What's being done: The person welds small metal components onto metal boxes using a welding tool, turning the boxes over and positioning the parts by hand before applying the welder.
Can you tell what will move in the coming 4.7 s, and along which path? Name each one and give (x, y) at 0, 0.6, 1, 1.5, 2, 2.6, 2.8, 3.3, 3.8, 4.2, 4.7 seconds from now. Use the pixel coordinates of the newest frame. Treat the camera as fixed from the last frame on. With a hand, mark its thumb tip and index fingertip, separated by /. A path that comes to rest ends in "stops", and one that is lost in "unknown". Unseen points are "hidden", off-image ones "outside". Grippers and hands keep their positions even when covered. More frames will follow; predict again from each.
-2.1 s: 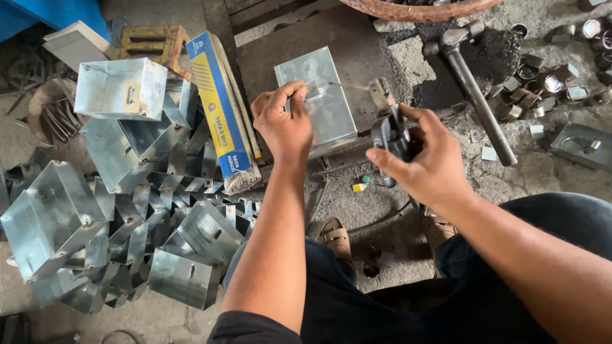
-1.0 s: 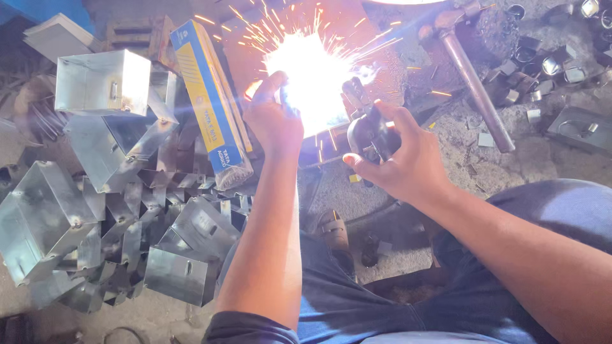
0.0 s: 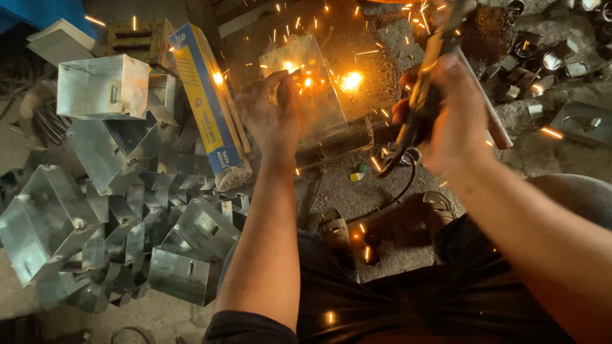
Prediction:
black welding electrode holder: (427, 86) (427, 84) (422, 81) (429, 82) (387, 104) (384, 114) (385, 116) (385, 111) (392, 117) (408, 92) (338, 157)
galvanized metal box with ring fitted: (304, 91) (304, 91) (294, 92) (298, 82) (312, 111) (319, 104) stops
left hand: (288, 83)/(284, 79) (307, 122)/(255, 117) (330, 129)/(261, 124) (258, 143)/(298, 129) (285, 151)/(258, 89) (352, 199)/(341, 182) (364, 215)/(352, 189) (366, 213)/(354, 188) (360, 197)/(347, 173) (370, 204)/(360, 180) (382, 219)/(379, 187)
right hand: (446, 58)/(430, 50) (446, 56)/(431, 60) (430, 60)/(421, 66) (439, 67)/(428, 64) (377, 136)/(397, 87) (382, 138)/(388, 102) (382, 138)/(389, 97) (379, 143)/(392, 97) (386, 144)/(390, 106) (413, 112)/(406, 60) (350, 182)/(340, 165)

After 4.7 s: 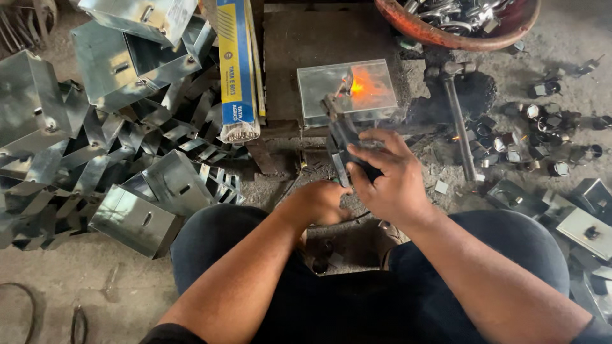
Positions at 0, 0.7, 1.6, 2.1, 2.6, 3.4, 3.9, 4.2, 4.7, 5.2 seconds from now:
black welding electrode holder: (346, 141) (334, 144) (338, 138) (343, 144) (424, 121) (535, 279) (535, 264) (535, 264) hidden hidden
galvanized metal box with ring fitted: (346, 94) (346, 94) (346, 94) (346, 94) (346, 94) (322, 51) outside outside hidden hidden
slotted galvanized metal box: (142, 14) (142, 14) (142, 14) (142, 14) (142, 14) (142, 14) (142, 14) (142, 14) (142, 14) (111, 3)
steel ball-peen hammer: (457, 117) (457, 117) (457, 117) (457, 117) (457, 117) (457, 117) (457, 117) (457, 117) (457, 117) (445, 105)
left hand: (348, 219)/(353, 193) (354, 213)/(357, 201) (354, 218)/(364, 198) (351, 219)/(356, 193) (355, 214)/(357, 183) (303, 89)/(308, 31) outside (427, 176)/(436, 148) (182, 139)/(167, 114) (153, 50)/(123, 25)
right hand: (352, 166)/(350, 147) (340, 158)/(341, 141) (344, 155)/(340, 137) (345, 149)/(345, 134) (436, 130)/(441, 94) (561, 295)/(561, 290) (549, 288)/(581, 291) (568, 295)/(595, 292) outside (448, 111)/(445, 124)

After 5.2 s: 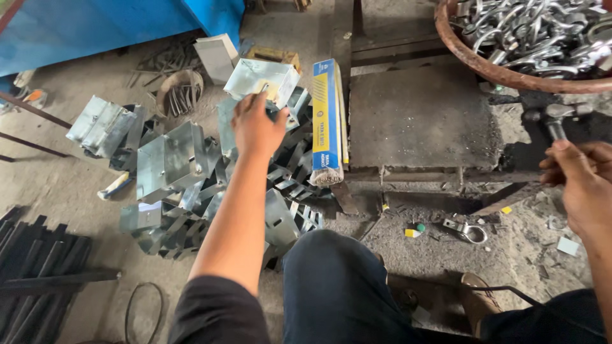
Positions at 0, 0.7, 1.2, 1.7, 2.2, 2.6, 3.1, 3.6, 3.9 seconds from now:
slotted galvanized metal box: (262, 84) (395, 114) (439, 163) (446, 169) (430, 180) (430, 180) (430, 180) (437, 171) (448, 132)
steel ring latch: hidden hidden hidden hidden (559, 20) (479, 139) (431, 154) (433, 160) (447, 125)
steel ball-peen hammer: (560, 139) (577, 155) (577, 155) (577, 155) (577, 155) (577, 155) (560, 149) (561, 149) (570, 157)
left hand: (283, 111)/(266, 96) (345, 91)/(349, 92) (435, 152)/(436, 132) (527, 61)/(521, 37) (551, 1)/(548, 6) (475, 108)/(484, 107) (432, 129)/(433, 126) (424, 136)/(422, 124) (432, 113)/(430, 112)
right hand: (564, 145)/(562, 159) (518, 143)/(518, 143) (477, 177)/(494, 148) (483, 192)/(490, 156) (524, 160)/(535, 136) (521, 173)/(551, 138) (567, 184)/(582, 152) (561, 187)/(592, 169) (578, 192)/(597, 166)

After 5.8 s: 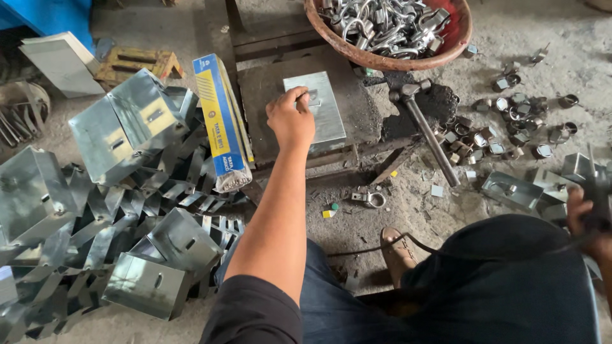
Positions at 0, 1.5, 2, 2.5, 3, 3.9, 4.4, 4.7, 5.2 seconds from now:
black welding electrode holder: (595, 203) (378, 127) (388, 116) (376, 125) (370, 129) (364, 133) (364, 130) (365, 132) (402, 102)
left hand: (305, 97)/(306, 92) (297, 103)/(293, 89) (308, 94)/(305, 91) stops
right hand: outside/(602, 183) (360, 153)/(379, 110) (360, 143)/(395, 101) (353, 153)/(385, 112) (349, 158)/(377, 114) (350, 163)/(372, 123) (347, 161)/(373, 114) (347, 160)/(373, 112) (387, 128)/(422, 89)

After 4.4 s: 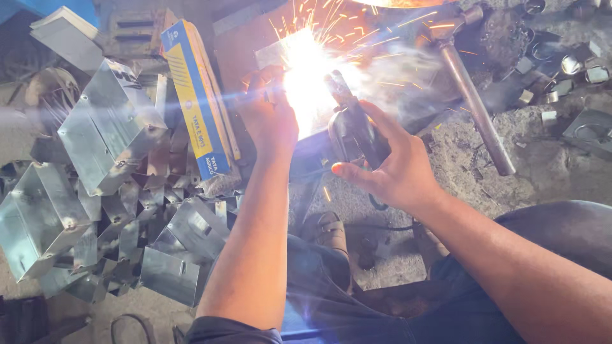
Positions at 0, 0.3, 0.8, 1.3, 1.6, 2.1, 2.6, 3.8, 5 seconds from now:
black welding electrode holder: (354, 127) (354, 130) (396, 89) (438, 70) (418, 74) (441, 71) (439, 74) (359, 141) (363, 151)
slotted galvanized metal box: (298, 86) (298, 86) (298, 86) (298, 86) (298, 86) (278, 107) (281, 98) (302, 128) (302, 128)
steel ring latch: hidden hidden (296, 81) (284, 83) (284, 83) (302, 103) (281, 99) (302, 124) (302, 124)
left hand: (281, 80)/(280, 72) (280, 81)/(280, 72) (281, 81)/(280, 74) (258, 90)/(243, 79) (320, 128)/(263, 122) (280, 128)/(243, 128) (259, 158)/(324, 136) (276, 171)/(264, 155) (371, 216)/(366, 194)
right hand: (334, 173)/(365, 100) (333, 173)/(365, 99) (373, 136)/(430, 58) (439, 106)/(453, 29) (397, 106)/(430, 31) (431, 95)/(451, 30) (429, 91)/(447, 32) (343, 180)/(359, 121) (350, 179)/(362, 126)

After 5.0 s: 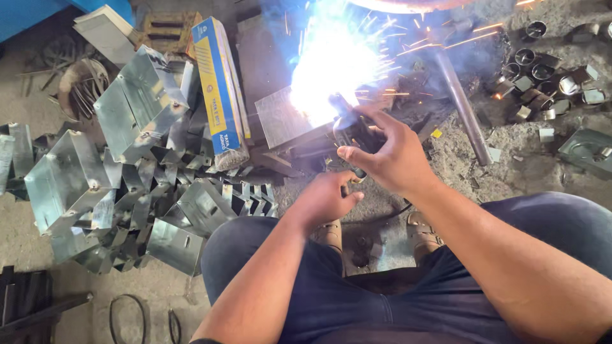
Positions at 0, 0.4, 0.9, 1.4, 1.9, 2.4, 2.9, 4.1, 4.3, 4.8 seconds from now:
black welding electrode holder: (356, 132) (354, 128) (394, 92) (315, 154) (327, 146) (322, 144) (326, 143) (328, 146) (332, 145) (357, 119)
left hand: (360, 198)/(358, 180) (364, 198)/(357, 178) (370, 206)/(369, 179) (382, 209)/(381, 177) (380, 215)/(381, 184) (383, 215)/(377, 187) (382, 217)/(378, 190) (386, 220)/(382, 194) (385, 220)/(386, 193) (382, 189)/(382, 166)
right hand: (342, 154)/(357, 110) (346, 155)/(358, 112) (399, 103)/(394, 70) (328, 176)/(323, 144) (333, 166)/(333, 135) (330, 166)/(329, 135) (334, 167)/(336, 135) (337, 164)/(338, 134) (341, 163)/(342, 133) (376, 141)/(367, 94)

